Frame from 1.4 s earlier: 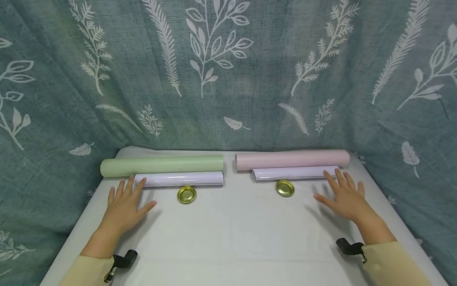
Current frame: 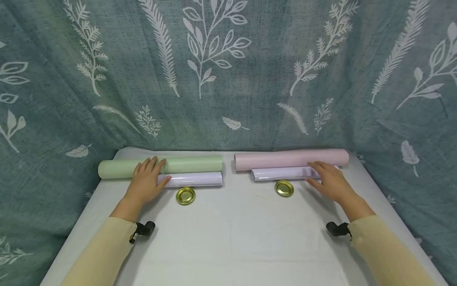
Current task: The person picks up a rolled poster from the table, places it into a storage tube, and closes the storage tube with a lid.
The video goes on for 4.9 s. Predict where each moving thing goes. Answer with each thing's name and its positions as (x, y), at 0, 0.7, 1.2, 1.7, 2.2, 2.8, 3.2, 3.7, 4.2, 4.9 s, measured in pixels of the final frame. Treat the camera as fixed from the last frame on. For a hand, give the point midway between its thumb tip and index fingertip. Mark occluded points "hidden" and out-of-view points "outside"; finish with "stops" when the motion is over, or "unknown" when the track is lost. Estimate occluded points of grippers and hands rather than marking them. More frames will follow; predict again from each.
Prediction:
light green storage tube: (163, 164) (163, 164) (163, 164) (161, 165) (162, 165) (157, 161) (153, 162) (155, 165) (158, 172) (161, 181)
rolled white poster: (295, 173) (295, 173) (295, 173) (295, 174) (296, 174) (297, 175) (299, 172) (301, 167) (298, 159) (288, 162)
right hand: (309, 170) (307, 169) (304, 170) (303, 171) (303, 173) (303, 173) (306, 171) (310, 167) (308, 160) (299, 163)

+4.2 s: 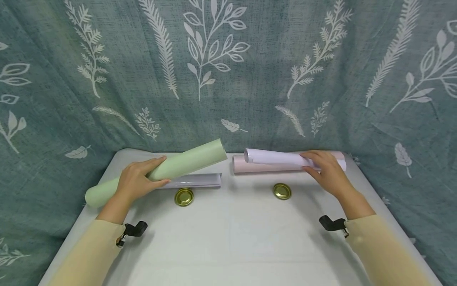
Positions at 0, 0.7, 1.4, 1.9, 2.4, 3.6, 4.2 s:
light green storage tube: (157, 173) (161, 182) (162, 187) (163, 189) (167, 190) (172, 190) (173, 190)
rolled white poster: (295, 160) (285, 163) (279, 168) (277, 170) (270, 172) (254, 176) (250, 175)
left hand: (175, 169) (180, 179) (180, 184) (183, 186) (187, 187) (191, 187) (194, 187)
right hand: (305, 161) (296, 164) (289, 168) (285, 170) (277, 172) (262, 175) (257, 176)

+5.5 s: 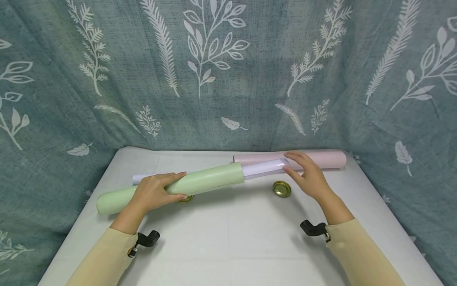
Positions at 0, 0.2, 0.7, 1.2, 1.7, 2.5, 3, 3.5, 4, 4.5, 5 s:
rolled white poster: (263, 168) (262, 168) (261, 171) (260, 173) (257, 174) (253, 175) (251, 177) hidden hidden hidden hidden
right hand: (287, 161) (289, 161) (284, 163) (278, 166) (272, 169) (262, 173) (256, 175) (252, 176) (252, 174) (269, 169) (284, 173)

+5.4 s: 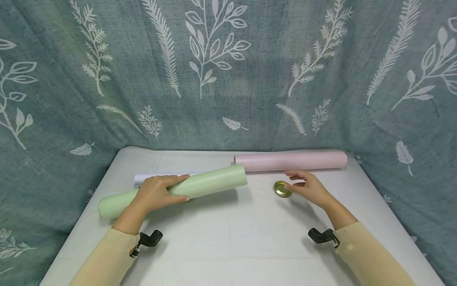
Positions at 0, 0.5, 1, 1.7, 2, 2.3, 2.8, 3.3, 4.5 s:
gold metal lid: (282, 189) (282, 189) (283, 188) (282, 187) (282, 187) (284, 187) (289, 183) (286, 179) (264, 171)
right hand: (288, 178) (286, 182) (283, 186) (281, 185) (281, 185) (283, 185) (287, 181) (286, 177) (266, 170)

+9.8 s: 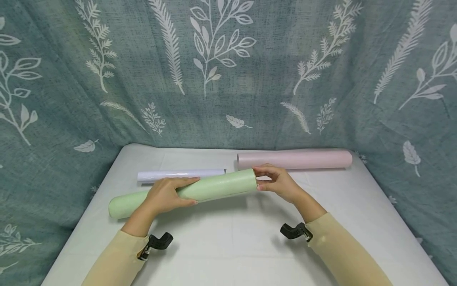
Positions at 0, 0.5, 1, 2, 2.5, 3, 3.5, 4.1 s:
light green storage tube: (183, 193) (183, 195) (181, 193) (172, 175) (167, 167) (166, 162) (167, 161) (170, 163)
gold metal lid: (256, 179) (256, 181) (255, 181) (245, 165) (238, 160) (234, 157) hidden hidden
left hand: (205, 189) (206, 190) (204, 189) (196, 173) (194, 164) (193, 160) stops
right hand: (258, 177) (259, 180) (259, 179) (278, 166) (282, 160) (283, 157) (284, 155) (288, 154)

